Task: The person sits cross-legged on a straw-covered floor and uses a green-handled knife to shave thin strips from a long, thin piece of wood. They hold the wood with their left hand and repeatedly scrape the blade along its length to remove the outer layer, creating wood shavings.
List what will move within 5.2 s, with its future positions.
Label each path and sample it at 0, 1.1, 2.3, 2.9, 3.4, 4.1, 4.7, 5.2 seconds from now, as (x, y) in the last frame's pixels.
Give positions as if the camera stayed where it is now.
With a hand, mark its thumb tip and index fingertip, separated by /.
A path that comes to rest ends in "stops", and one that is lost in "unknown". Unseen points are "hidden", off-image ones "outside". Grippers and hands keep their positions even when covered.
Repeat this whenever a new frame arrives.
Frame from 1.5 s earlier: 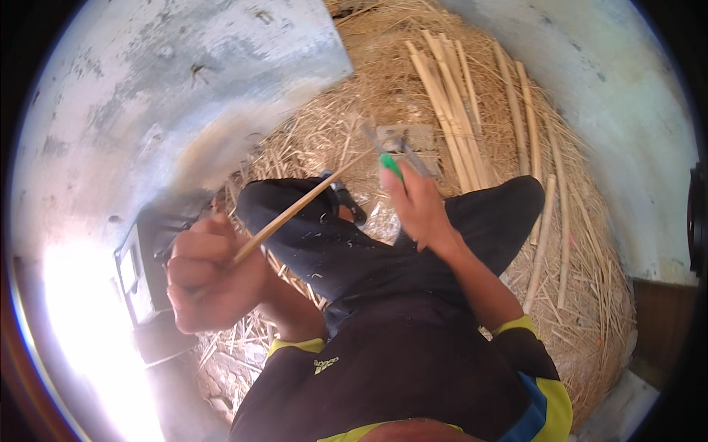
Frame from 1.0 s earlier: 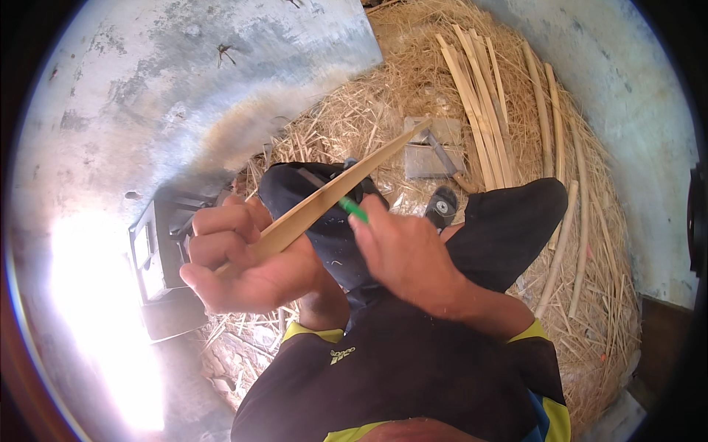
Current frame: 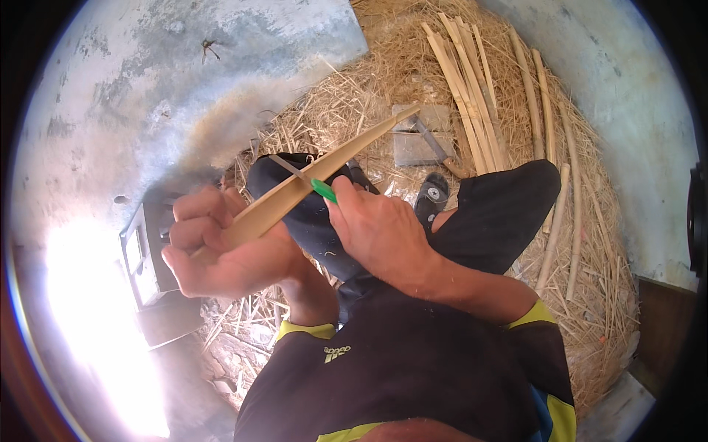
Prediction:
long split bamboo strip: (308, 180) (331, 143) (318, 162) (305, 167) (322, 194) (316, 177) (353, 145) (324, 164)
green-handled knife: (316, 186) (370, 139) (353, 194) (311, 216) (309, 239) (377, 171) (404, 142) (326, 180)
left hand: (161, 243)/(214, 242) (149, 225)/(189, 227) (155, 265)/(220, 219) (173, 254)/(180, 232) (209, 259)/(219, 269) (229, 218)/(225, 236) (219, 220)/(225, 209) (185, 208)/(198, 228)
right hand: (341, 196)/(355, 191) (383, 147)/(391, 141) (367, 229)/(366, 209) (330, 260)/(343, 232) (343, 258)/(355, 250) (377, 221)/(384, 191) (409, 182)/(416, 171) (356, 205)/(365, 192)

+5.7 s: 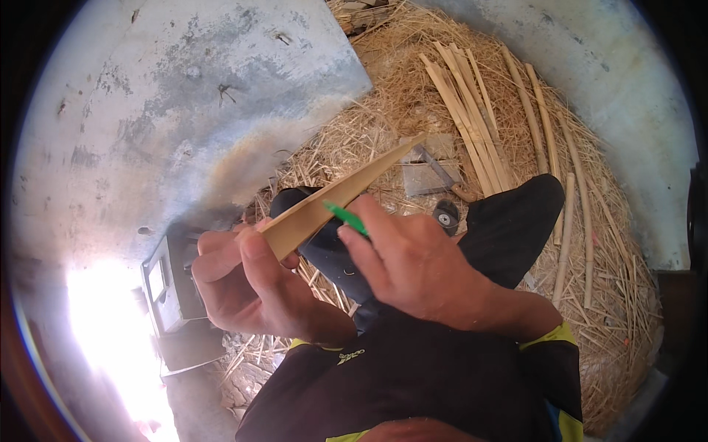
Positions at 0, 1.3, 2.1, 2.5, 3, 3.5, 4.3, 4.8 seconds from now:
long split bamboo strip: (335, 196) (332, 193) (330, 187) (323, 187) (332, 185) (345, 175) (348, 186) (348, 177)
green-handled knife: (335, 211) (324, 215) (385, 178) (376, 175) (393, 165) (411, 187) (360, 200) (387, 179)
left hand: (241, 231)/(251, 242) (240, 258)/(235, 240) (213, 251)/(219, 241) (207, 242)/(213, 239) (210, 250)/(212, 243) (202, 272)/(213, 231) (217, 277)/(256, 293) (201, 261)/(242, 278)
right hand: (351, 238)/(354, 212) (350, 237)/(366, 231) (389, 190)/(401, 186) (385, 187)/(391, 179) (408, 180)/(411, 173) (416, 197)/(426, 197) (368, 218)/(382, 213) (390, 192)/(399, 190)

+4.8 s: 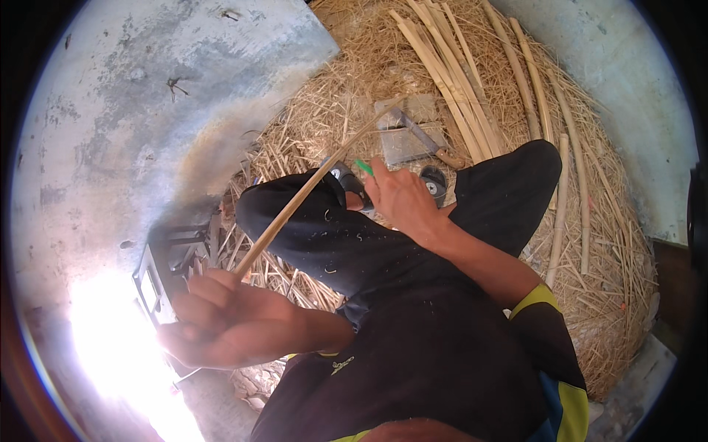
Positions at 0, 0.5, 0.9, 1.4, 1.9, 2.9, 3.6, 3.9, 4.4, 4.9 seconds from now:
long split bamboo strip: (305, 190) (312, 183) (301, 181) (290, 181) (299, 201) (317, 164) (293, 171) (293, 164) (278, 183) (280, 197)
green-handled knife: (362, 165) (351, 160) (367, 130) (403, 127) (324, 202) (352, 167) (364, 138) (379, 127) (376, 132) (303, 241)
left hand: (158, 336)/(206, 338) (159, 341)/(205, 330) (160, 337)/(198, 326) (148, 325)/(183, 320) (190, 306)/(251, 302) (211, 268)/(266, 271) (214, 270)/(268, 279) (208, 276)/(258, 288) (212, 285)/(258, 281) (237, 253)/(222, 223)
right hand: (366, 180)/(377, 175) (363, 175)/(370, 168) (383, 139)/(389, 132) (407, 137)/(413, 145) (339, 219)/(348, 210) (363, 182)/(370, 175) (374, 147)/(379, 140) (385, 134)/(390, 132) (379, 147)/(385, 150) (318, 250)/(324, 241)

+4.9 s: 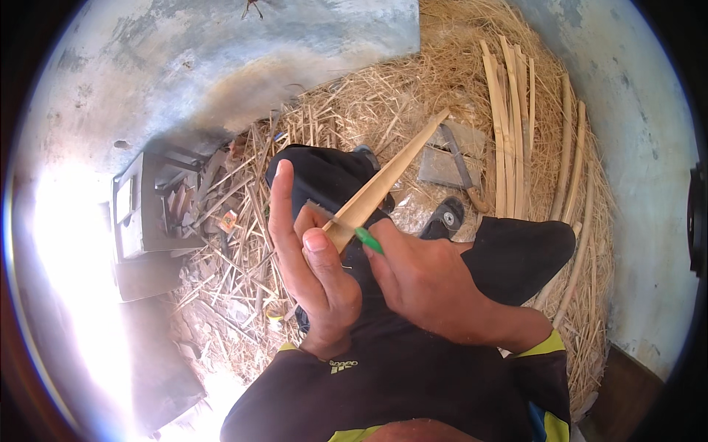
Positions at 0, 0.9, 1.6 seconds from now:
long split bamboo strip: (382, 182) (379, 177) (395, 172)
green-handled knife: (362, 234) (370, 190) (412, 157)
left hand: (305, 227)/(282, 176) (284, 215)/(278, 173) (279, 225)/(284, 185)
right hand: (376, 250)/(386, 244) (389, 210)/(400, 203) (420, 172)/(424, 161)

